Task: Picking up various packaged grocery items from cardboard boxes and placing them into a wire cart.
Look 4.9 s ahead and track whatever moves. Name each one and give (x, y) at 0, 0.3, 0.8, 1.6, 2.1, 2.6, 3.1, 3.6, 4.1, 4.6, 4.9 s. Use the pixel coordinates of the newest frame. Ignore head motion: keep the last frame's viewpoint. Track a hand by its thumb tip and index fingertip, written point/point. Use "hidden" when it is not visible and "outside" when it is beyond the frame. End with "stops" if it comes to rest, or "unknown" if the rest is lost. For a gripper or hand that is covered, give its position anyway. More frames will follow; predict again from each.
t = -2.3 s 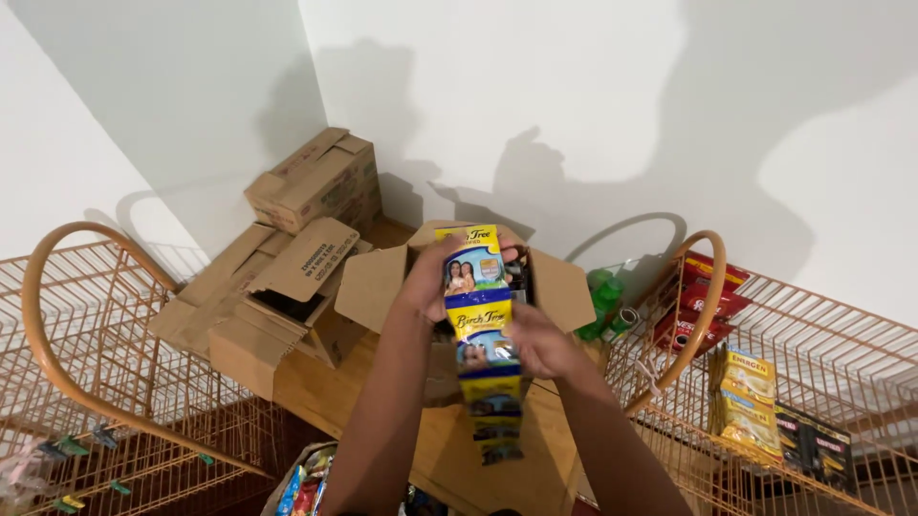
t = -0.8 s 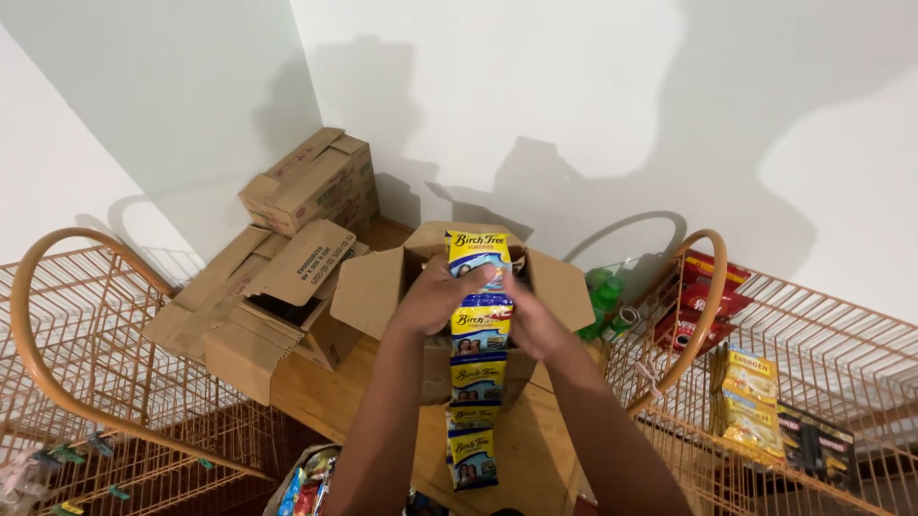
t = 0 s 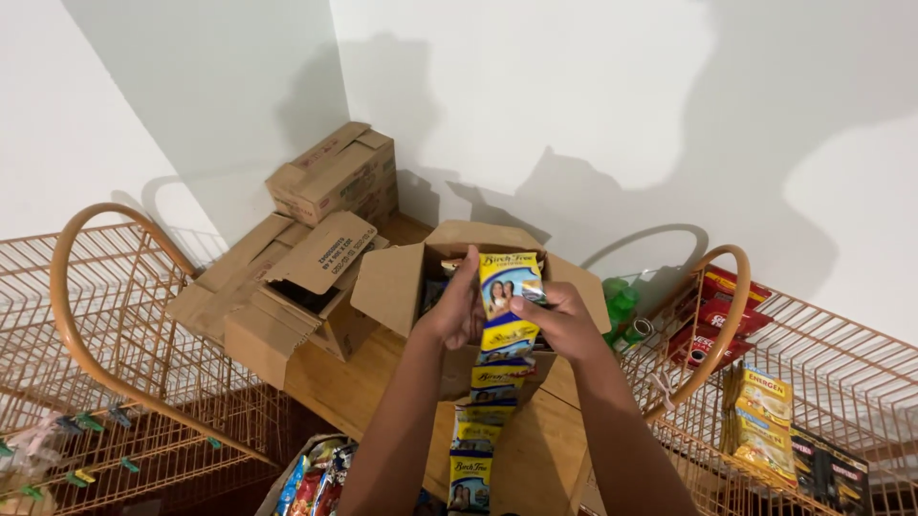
yellow Birch Tree sachet strip: (502, 351) (510, 345) (520, 345) (528, 334) (546, 328) (636, 363) (770, 380) (744, 436) (715, 432) (666, 417) (684, 413)
left hand: (473, 247)/(519, 278) (458, 234)/(497, 252) (540, 321)/(551, 307) (522, 236)/(534, 239) (499, 235)/(489, 214) (596, 304)/(592, 299) (740, 450)/(735, 388) (701, 370)/(727, 348) (731, 388)/(754, 356) (641, 394)/(656, 398) (662, 362)/(669, 369)
right hand: (515, 302)/(504, 304) (515, 340)/(507, 338) (552, 229)/(506, 257) (530, 319)/(517, 307) (572, 365)/(562, 336) (727, 331)/(751, 313) (863, 312)/(870, 314) outside/(881, 463) (766, 379)/(711, 370) (740, 359)/(700, 360) (749, 370)/(714, 372)

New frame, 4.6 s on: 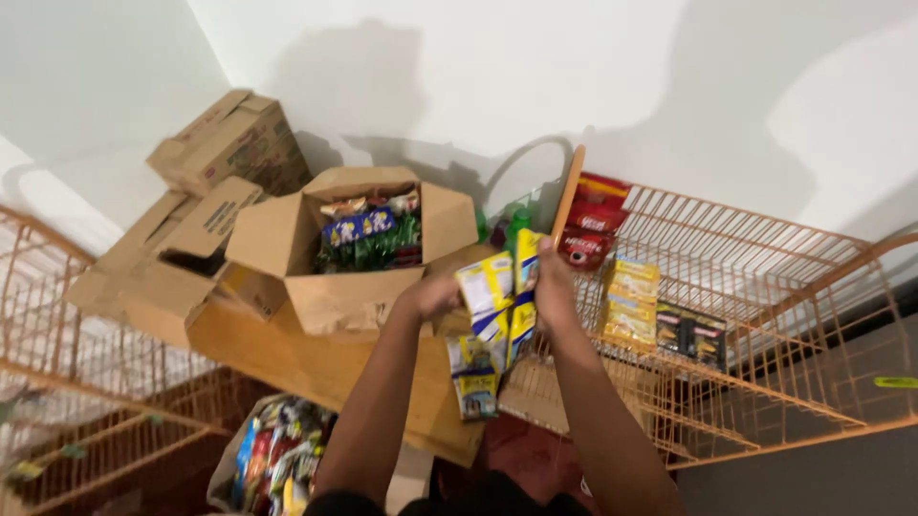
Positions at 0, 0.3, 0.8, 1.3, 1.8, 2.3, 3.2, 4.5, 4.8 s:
yellow Birch Tree sachet strip: (499, 308) (501, 299) (515, 302) (518, 300) (515, 291) (548, 263) (526, 326) (494, 364) (505, 350)
left hand: (480, 295)/(498, 296) (486, 262)/(500, 268) (498, 289)/(500, 292) (505, 274)/(506, 263) (504, 259)/(501, 244) (475, 327)/(481, 367) (460, 281)/(509, 278) (432, 305)/(462, 327) (427, 342)/(451, 376)
right hand: (543, 244)/(518, 253) (527, 247)/(514, 257) (531, 250)/(528, 255) (526, 255)/(538, 240) (515, 276)/(519, 250) (555, 247)/(564, 221) (532, 315)/(537, 293) (496, 349)/(492, 312) (513, 335)/(505, 299)

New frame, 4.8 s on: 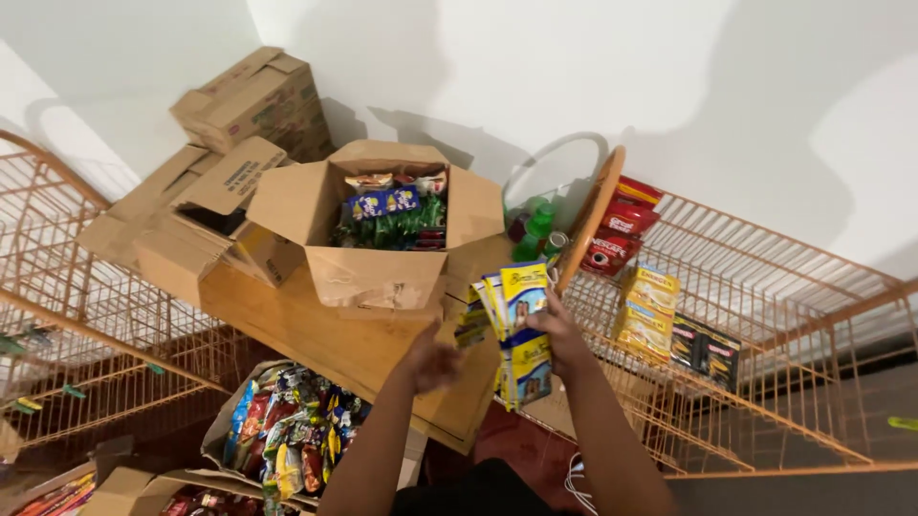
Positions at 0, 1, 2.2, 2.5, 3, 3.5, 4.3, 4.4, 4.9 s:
yellow Birch Tree sachet strip: (519, 333) (554, 332) (526, 321) (521, 317) (506, 298) (520, 279) (736, 336) (772, 348) (867, 376)
left hand: (436, 316)/(457, 353) (460, 333)/(472, 330) (514, 325)/(509, 314) (513, 318)/(505, 297) (478, 273)/(497, 275) (484, 247)/(525, 258) (739, 327)/(729, 314) (772, 337)/(763, 327) (848, 366)/(841, 370)
right hand: (530, 319)/(523, 282) (579, 315)/(558, 317) (528, 310)/(529, 297) (526, 304)/(527, 289) (508, 284)/(519, 268) (541, 262)/(545, 241) (774, 315)/(760, 304) (818, 328)/(798, 319) (852, 413)/outside

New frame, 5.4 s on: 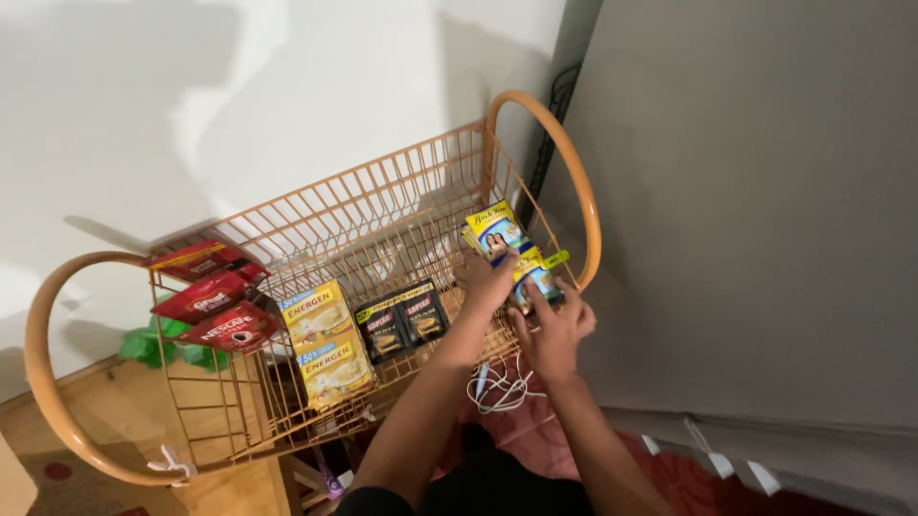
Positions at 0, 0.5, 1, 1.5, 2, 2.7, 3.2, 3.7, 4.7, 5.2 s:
yellow Birch Tree sachet strip: (512, 254) (518, 253) (512, 255) (513, 246) (517, 245) (517, 243) (525, 249) (530, 250) (518, 250) (518, 242)
left hand: (515, 252)/(470, 252) (507, 242)/(497, 239) (515, 270)/(481, 272) (516, 291)/(494, 270) (524, 291)/(504, 273) (511, 296)/(489, 254) (532, 289)/(526, 269) (514, 249)/(508, 234) (507, 254)/(494, 241) (505, 252)/(498, 243)
right hand: (512, 318)/(530, 287) (523, 318)/(540, 288) (519, 319)/(535, 289) (530, 316)/(536, 285) (531, 309)/(532, 267) (532, 309)/(536, 267) (544, 315)/(539, 278) (537, 326)/(548, 283) (526, 329)/(542, 280) (517, 295)/(526, 257)

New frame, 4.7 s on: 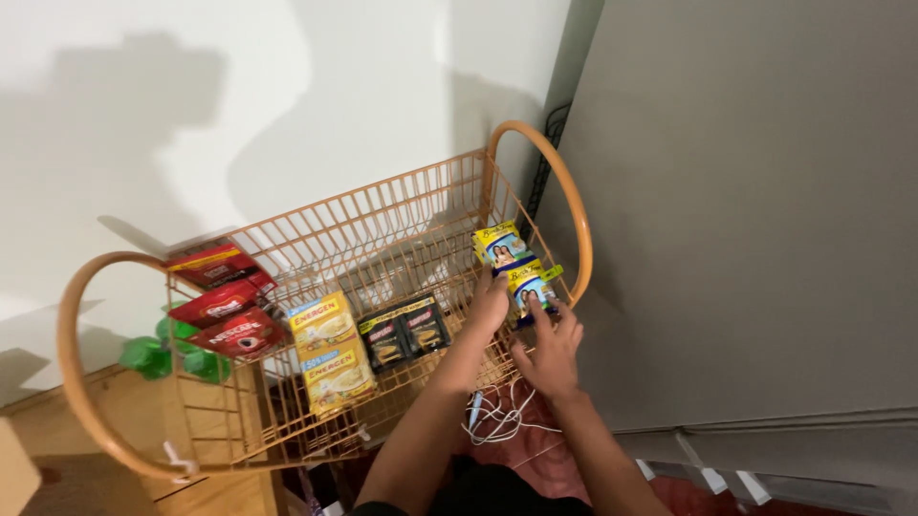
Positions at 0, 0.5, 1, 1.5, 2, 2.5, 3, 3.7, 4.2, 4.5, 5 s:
left hand: (502, 272)/(491, 260) (500, 270)/(495, 262) (461, 306)/(451, 285) (243, 449)/(224, 394) outside outside outside outside outside outside outside
right hand: (520, 344)/(535, 297) (512, 311)/(520, 274) (491, 324)/(496, 288) (247, 415)/(229, 371) outside outside outside outside outside outside outside

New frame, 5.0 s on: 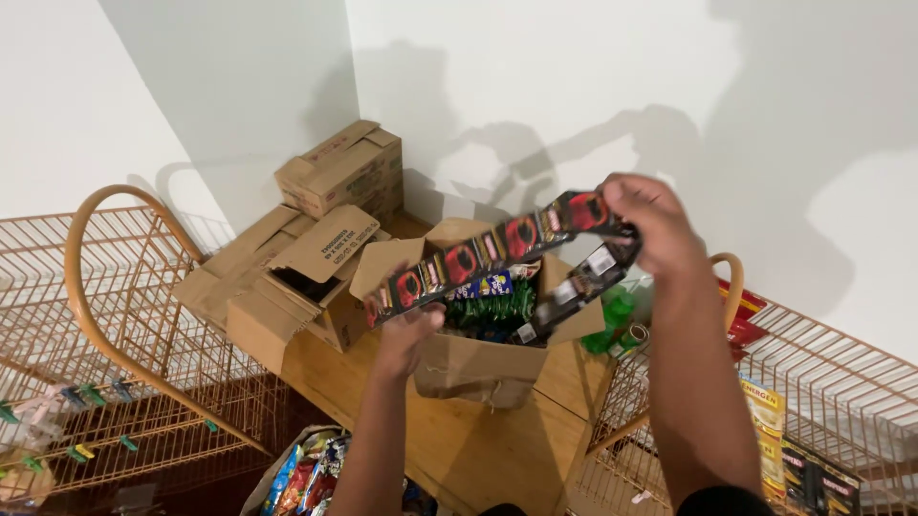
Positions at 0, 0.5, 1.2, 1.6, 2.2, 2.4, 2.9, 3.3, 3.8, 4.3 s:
black and red coffee sachet strip: (538, 232) (607, 243) (581, 248) (576, 258) (638, 234) (656, 245) (695, 313) (640, 347) (657, 364) (639, 386)
left hand: (438, 317)/(409, 267) (477, 290)/(460, 219) (597, 242)/(595, 231) (586, 233)/(580, 212) (632, 237)/(621, 255) (656, 247)/(650, 250) (679, 319)/(669, 255) (686, 306)/(677, 298) (697, 323)/(701, 315) (665, 350)/(668, 346)
right hand: (610, 192)/(604, 207) (655, 247)/(637, 140) (651, 162)/(626, 157) (649, 187)/(623, 166) (728, 113)/(715, 113) (753, 148)/(725, 148) (760, 226)/(727, 232) (731, 288)/(709, 281) (732, 310)/(712, 319) (668, 395)/(677, 380)

